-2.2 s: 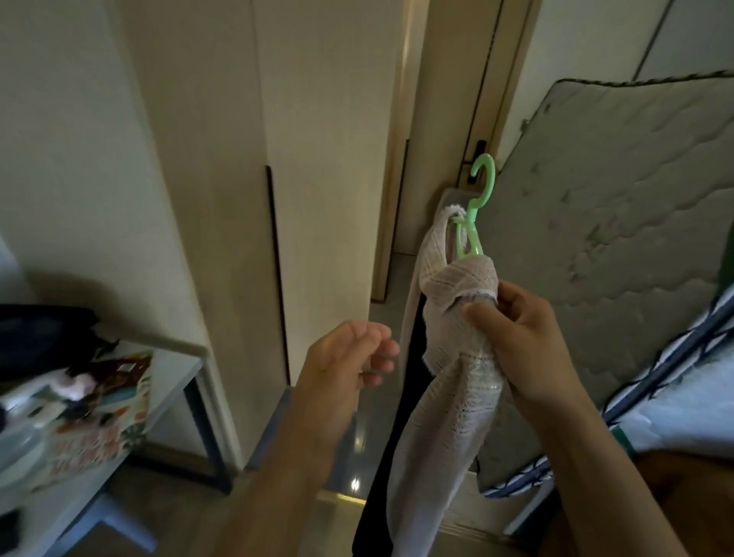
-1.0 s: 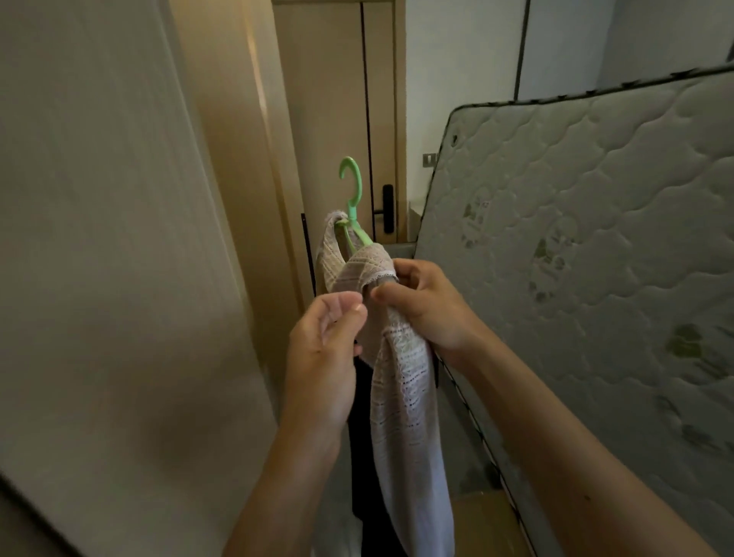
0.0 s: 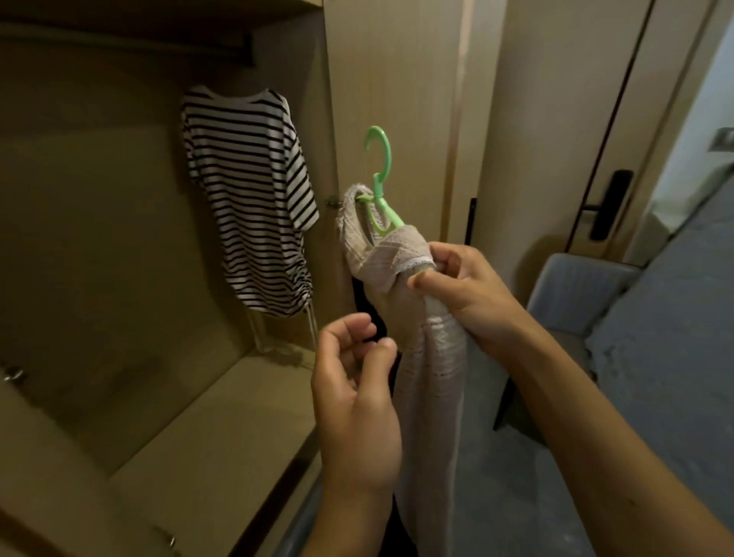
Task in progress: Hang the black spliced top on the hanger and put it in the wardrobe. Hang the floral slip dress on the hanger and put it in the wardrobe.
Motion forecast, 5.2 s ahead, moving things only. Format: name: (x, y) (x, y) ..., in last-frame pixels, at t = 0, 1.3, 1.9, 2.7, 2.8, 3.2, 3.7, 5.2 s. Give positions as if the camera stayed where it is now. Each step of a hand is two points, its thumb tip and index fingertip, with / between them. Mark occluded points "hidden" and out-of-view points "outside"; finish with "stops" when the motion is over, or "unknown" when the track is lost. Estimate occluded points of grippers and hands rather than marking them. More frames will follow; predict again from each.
black and beige knit spliced top on a green hanger: (422, 362) (279, 154) (227, 140) (236, 149) (240, 149) (276, 154) hidden hidden
left hand: (387, 333)/(377, 318) (247, 143)/(250, 140) (202, 111)/(205, 112) (236, 125)/(239, 127) (234, 127)/(236, 130) (240, 144)/(239, 149) (275, 244)/(273, 247) outside
right hand: (409, 282)/(400, 277) (258, 92)/(258, 100) (199, 75)/(200, 77) (207, 86)/(211, 91) (211, 85)/(214, 85) (223, 112)/(225, 102) (223, 266)/(216, 257) unknown

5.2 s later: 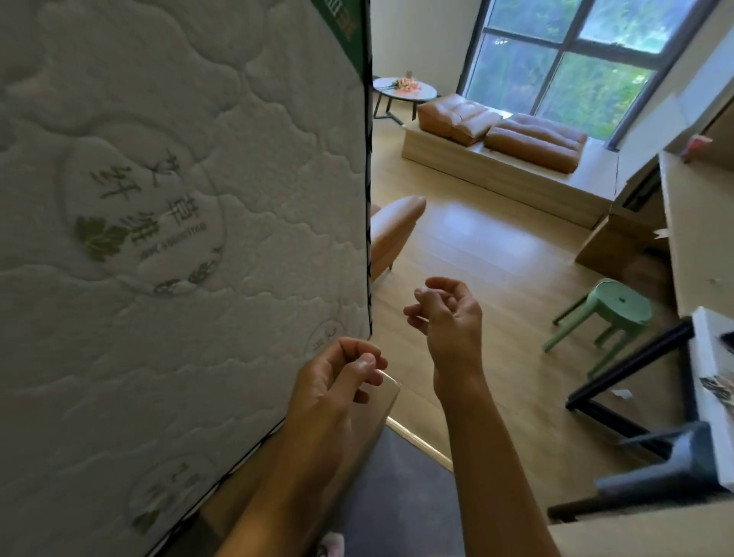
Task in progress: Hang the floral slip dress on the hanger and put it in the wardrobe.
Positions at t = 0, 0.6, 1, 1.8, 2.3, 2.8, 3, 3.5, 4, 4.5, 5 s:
left hand: (372, 346)/(381, 355) (355, 224)/(366, 234) (413, 201)/(414, 207) (514, 119)/(519, 122) (512, 83)/(517, 83) (480, 59)/(484, 61) (458, 56)/(461, 58) (403, 32)/(405, 34) (349, 34)/(350, 35) (301, 52)/(300, 55) (281, 85)/(280, 82)
right hand: (423, 285)/(426, 281) (404, 193)/(406, 191) (441, 194)/(443, 192) (525, 130)/(525, 130) (519, 92)/(519, 93) (483, 62)/(482, 62) (458, 64)/(458, 63) (399, 42)/(399, 41) (342, 36)/(341, 37) (298, 59)/(298, 58) (276, 94)/(276, 94)

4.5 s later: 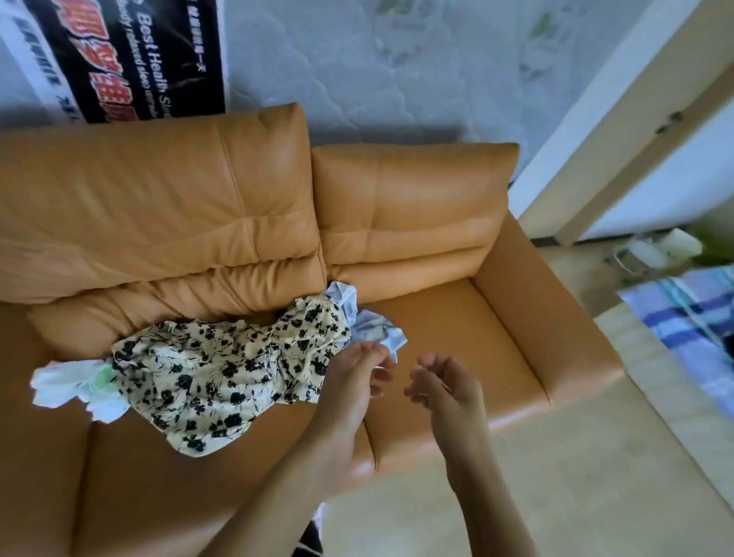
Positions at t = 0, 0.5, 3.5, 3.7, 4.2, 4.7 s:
cream and black floral slip dress: (229, 373) (229, 373) (330, 272) (338, 231) (382, 247) (398, 257)
left hand: (386, 352)/(395, 360) (324, 281)/(335, 284) (377, 220)/(374, 195) (436, 244)/(446, 225) (341, 212)/(339, 192) (407, 144)/(400, 145)
right hand: (415, 373)/(417, 372) (354, 303)/(355, 302) (468, 189)/(426, 188) (422, 182)/(398, 175) (436, 160)/(433, 135) (458, 154)/(449, 153)

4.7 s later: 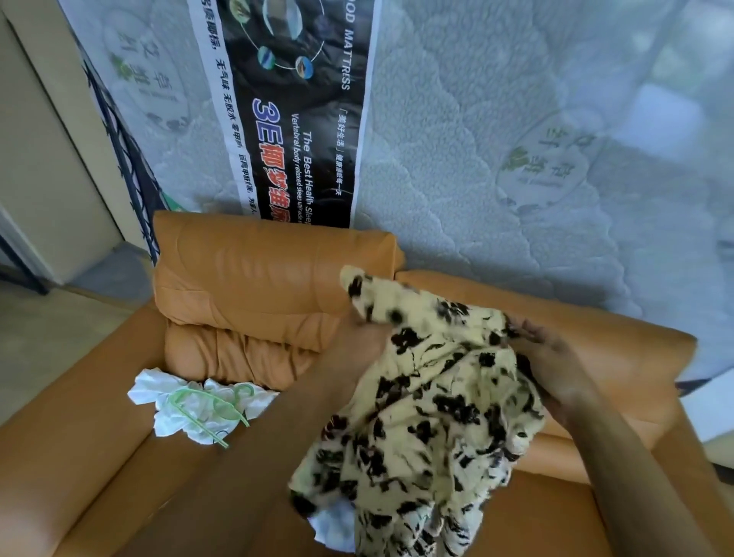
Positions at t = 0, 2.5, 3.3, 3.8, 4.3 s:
cream and black floral slip dress: (430, 419) (397, 399) (409, 377) (372, 470) (300, 466)
left hand: (405, 313)/(401, 311) (426, 196)/(441, 224) (300, 336)/(308, 335) (305, 410)/(315, 407) (263, 509)/(274, 502)
right hand: (495, 339)/(489, 332) (434, 256)/(430, 246) (625, 181)/(639, 172) (484, 407)/(489, 398) (329, 432)/(343, 419)

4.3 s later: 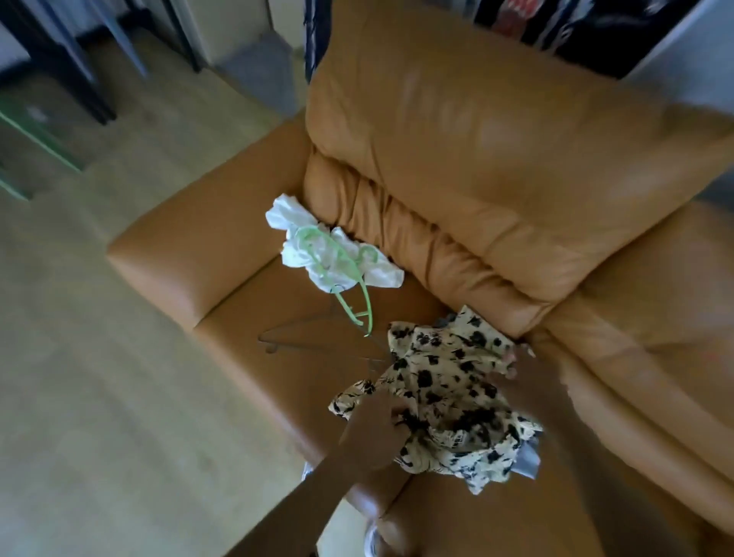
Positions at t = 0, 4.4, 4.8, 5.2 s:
cream and black floral slip dress: (445, 396) outside outside outside

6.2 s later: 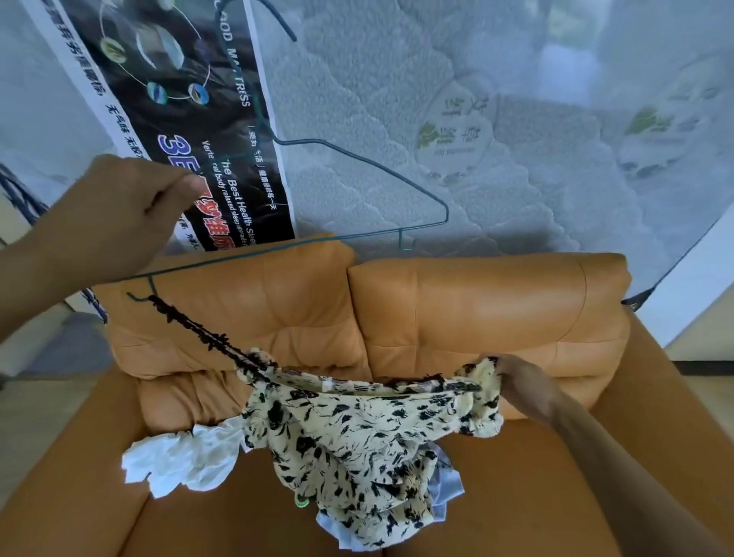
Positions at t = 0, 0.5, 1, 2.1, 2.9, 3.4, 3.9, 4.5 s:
cream and black floral slip dress: (361, 448) (359, 468) (367, 464) (382, 488) outside outside hidden hidden
dark teal wire hanger: (275, 193) (300, 203) (283, 243) (316, 271) (192, 329) outside hidden hidden
left hand: (203, 171)/(170, 210) (223, 189)/(190, 218) (183, 239)/(171, 249) (228, 251)/(180, 289) (99, 321)/(146, 304) unknown
right hand: (491, 371)/(472, 377) (435, 435)/(454, 437) (481, 356)/(481, 373) (460, 330)/(458, 315) (370, 227)/(401, 251) outside unknown

